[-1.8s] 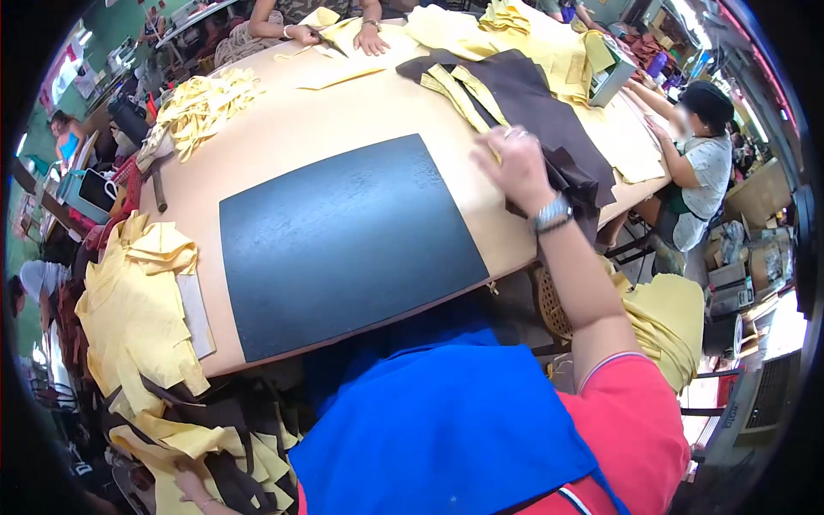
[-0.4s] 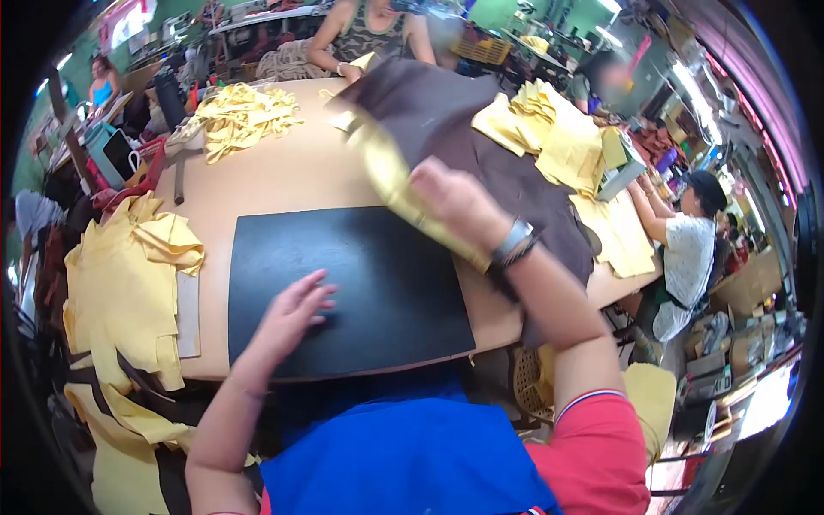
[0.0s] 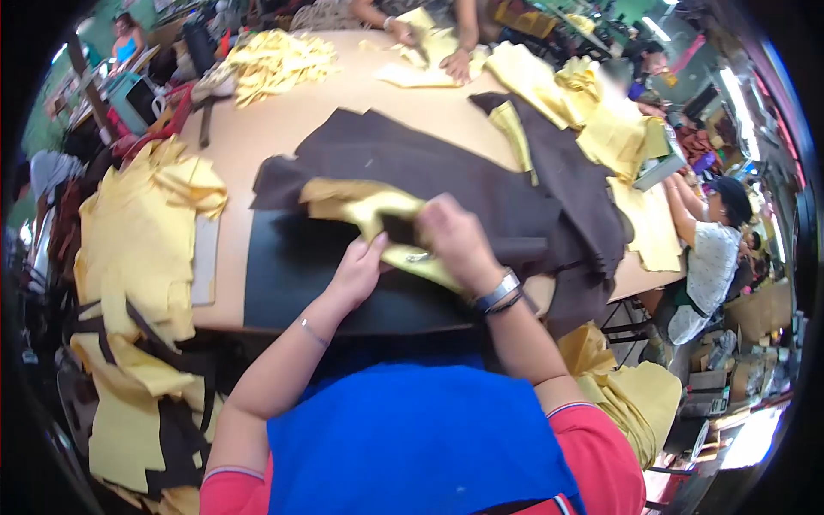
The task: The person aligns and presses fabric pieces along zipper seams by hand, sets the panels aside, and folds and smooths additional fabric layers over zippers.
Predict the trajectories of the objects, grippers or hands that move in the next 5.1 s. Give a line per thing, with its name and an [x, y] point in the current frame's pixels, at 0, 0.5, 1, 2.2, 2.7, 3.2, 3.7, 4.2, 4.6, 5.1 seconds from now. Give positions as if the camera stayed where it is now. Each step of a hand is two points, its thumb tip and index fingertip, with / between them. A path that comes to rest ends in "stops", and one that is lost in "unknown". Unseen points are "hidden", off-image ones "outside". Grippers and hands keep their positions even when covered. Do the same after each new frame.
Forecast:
dark brown fabric panel with yellow zipper: [393, 193] [403, 207] [408, 210] [382, 153] [382, 176] [387, 174] [389, 174] [386, 173] stops
dark brown fabric panel with yellow zipper: [418, 165] [568, 129] [586, 209] stops
left hand: [384, 235]/[391, 236] [367, 225]/[374, 229] [347, 251]/[360, 232] [239, 205]/[266, 188] [403, 234]/[409, 218] [413, 219]/[410, 214] [394, 221]/[394, 205] [392, 232]/[399, 227] [385, 231]/[391, 225] [386, 236]/[390, 226]
right hand: [424, 212]/[426, 219] [643, 81]/[645, 76] [441, 260]/[459, 238] [475, 225]/[467, 223] [420, 222]/[426, 209] [428, 225]/[429, 219] [426, 225]/[425, 223] [422, 226]/[417, 207] [414, 230]/[415, 219] [419, 227]/[422, 222]

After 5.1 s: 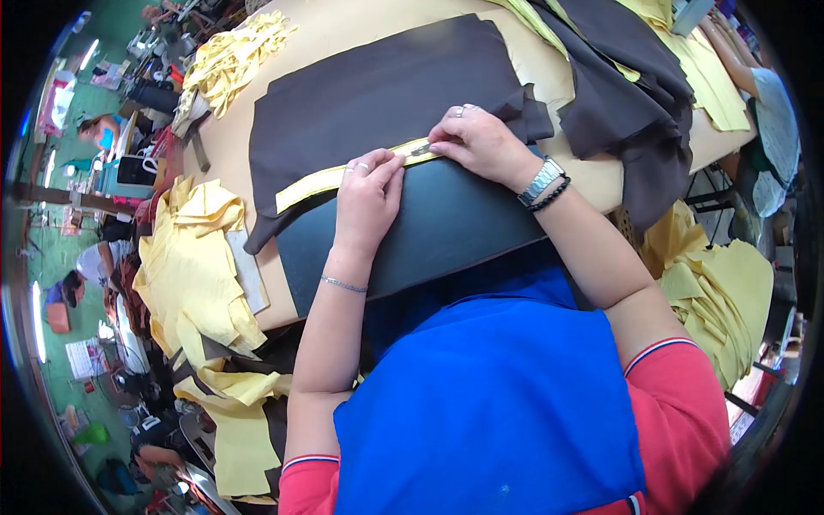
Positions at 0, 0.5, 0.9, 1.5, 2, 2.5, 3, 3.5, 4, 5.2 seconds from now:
dark brown fabric panel with yellow zipper: [386, 100] [352, 122] [375, 114] stops
yellow fabric lining piece: [191, 277] [191, 277] [183, 282] [223, 378] [369, 311] [421, 266] [408, 271] [431, 264] [436, 263] [407, 231]
left hand: [401, 171]/[402, 159] [325, 230]/[293, 205] [203, 249]/[194, 248] [80, 317]/[82, 297] [223, 318]/[235, 303] [374, 251]/[368, 211] [237, 318]/[246, 298] [416, 252]/[384, 219] [387, 247]/[383, 240] [373, 184]/[367, 177]
right hand: [435, 147]/[437, 139] [455, 146]/[440, 128] [472, 225]/[462, 197] [362, 265]/[328, 209] [444, 252]/[456, 239] [478, 194]/[483, 182] [459, 215]/[467, 209] [462, 193]/[470, 184] [442, 219]/[449, 210] [423, 164]/[434, 162]

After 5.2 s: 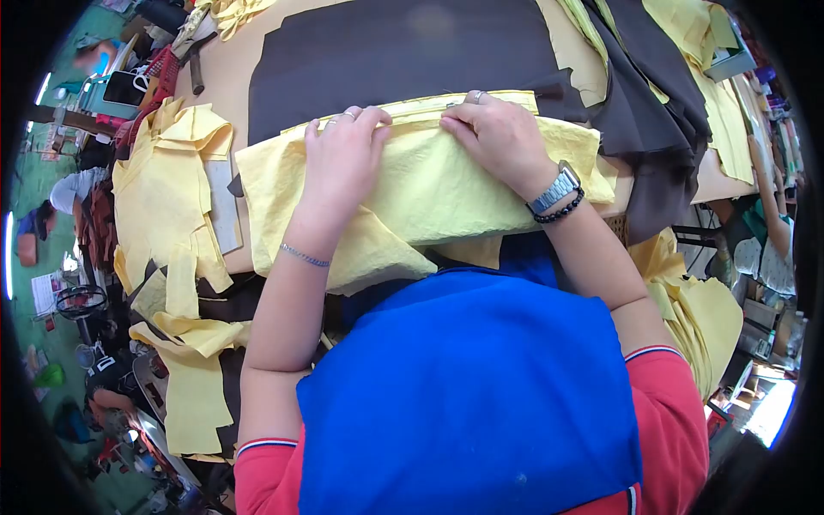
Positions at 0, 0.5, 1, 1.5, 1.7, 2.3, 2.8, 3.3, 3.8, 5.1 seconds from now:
yellow fabric lining piece: [415, 187] [417, 216] [418, 213] [418, 212] [418, 213] [425, 207] [428, 205] stops
left hand: [386, 130]/[380, 123] [389, 161]/[380, 164] [387, 159]/[380, 165] [389, 160]/[378, 165] [391, 163]/[378, 157] [458, 222]/[430, 159] [471, 227]/[439, 151] [488, 226]/[457, 151] stops
right hand: [446, 121]/[456, 122] [452, 155]/[465, 155] [449, 153]/[462, 153] [448, 155]/[462, 154] [448, 153]/[463, 153] [477, 154]/[486, 150] [477, 147]/[487, 147] [508, 152]/[517, 151] [486, 139]/[493, 131] [506, 146]/[511, 143]

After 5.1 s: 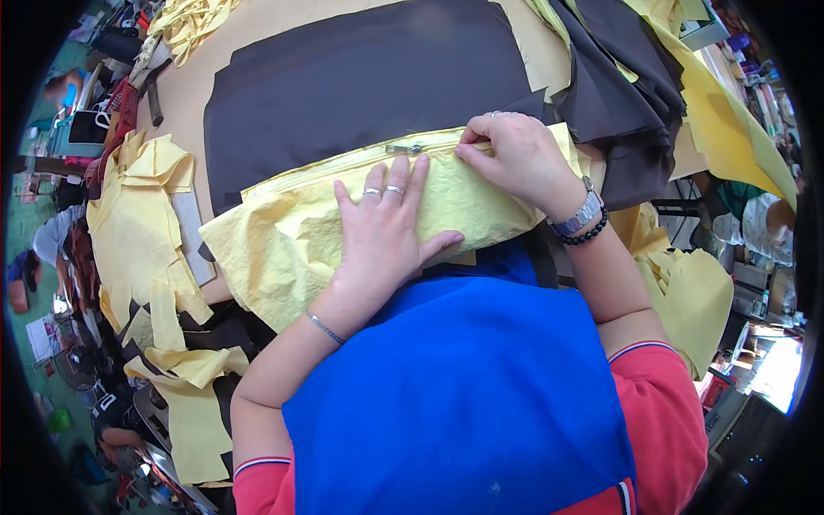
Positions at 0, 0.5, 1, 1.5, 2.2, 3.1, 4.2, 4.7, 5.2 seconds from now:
yellow fabric lining piece: [391, 214] [392, 214] [393, 212] [398, 209] [399, 209] [404, 208] [373, 231] stops
left hand: [458, 237]/[420, 157] [460, 231]/[421, 157] [473, 227]/[443, 156] [478, 227]/[447, 149] [478, 217]/[450, 150] [501, 219]/[478, 146] [316, 192]/[307, 180] [309, 181]/[299, 186] [312, 183]/[303, 185]
right hand: [464, 147]/[471, 143] [467, 148]/[472, 147] [489, 142]/[496, 143] [498, 146]/[501, 142] [496, 147]/[499, 143] [513, 140]/[515, 138] [374, 217]/[365, 175] [375, 221]/[364, 175] [359, 224]/[346, 174]

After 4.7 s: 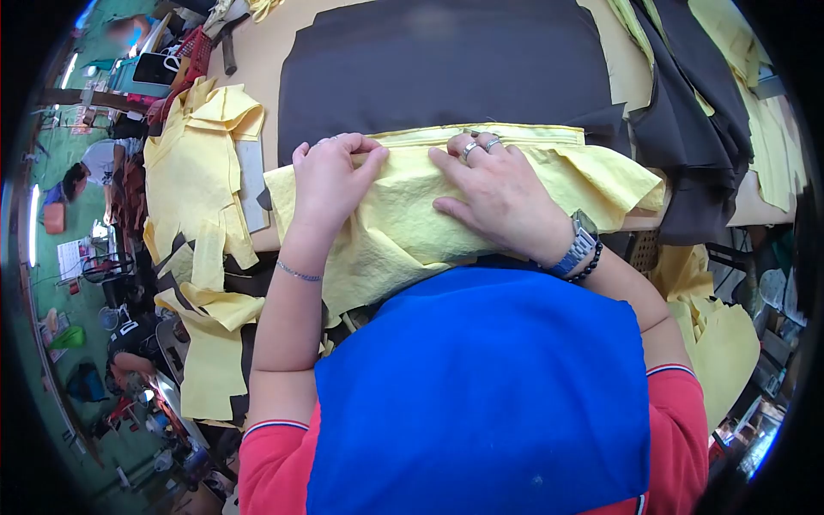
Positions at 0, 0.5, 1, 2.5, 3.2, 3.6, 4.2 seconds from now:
left hand: [382, 150]/[371, 153] [385, 153]/[375, 153] [347, 158]/[340, 159] [332, 159]/[326, 164] [318, 166]/[314, 171] [312, 164]/[305, 163] [320, 144]/[315, 145]
right hand: [442, 202]/[439, 154] [425, 201]/[421, 150] [402, 203]/[400, 154] [370, 202]/[363, 154] stops

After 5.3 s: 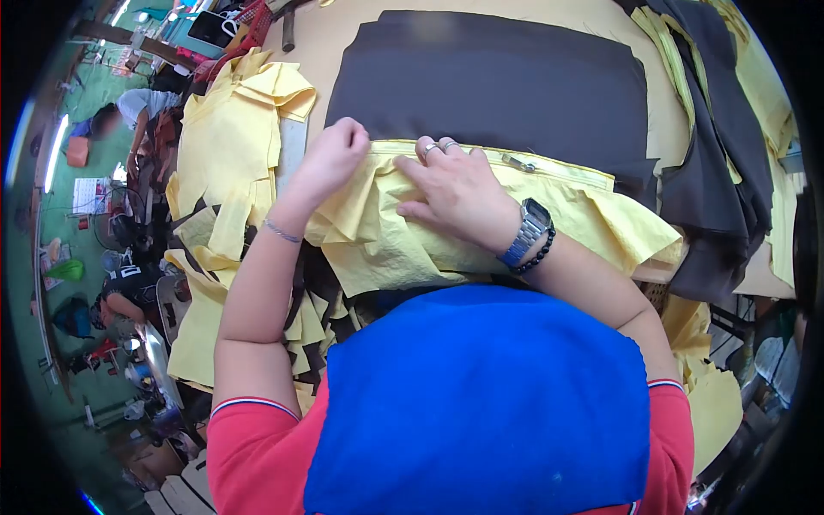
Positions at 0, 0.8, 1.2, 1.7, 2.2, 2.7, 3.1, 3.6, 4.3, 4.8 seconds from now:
left hand: [364, 130]/[362, 143] [364, 158]/[358, 155] [363, 150]/[357, 146] [351, 138]/[344, 139] [364, 148]/[357, 147] [320, 128]/[316, 127] [363, 154]/[374, 144] [350, 146]/[355, 140] [356, 171]/[345, 161] [376, 170]/[361, 158]

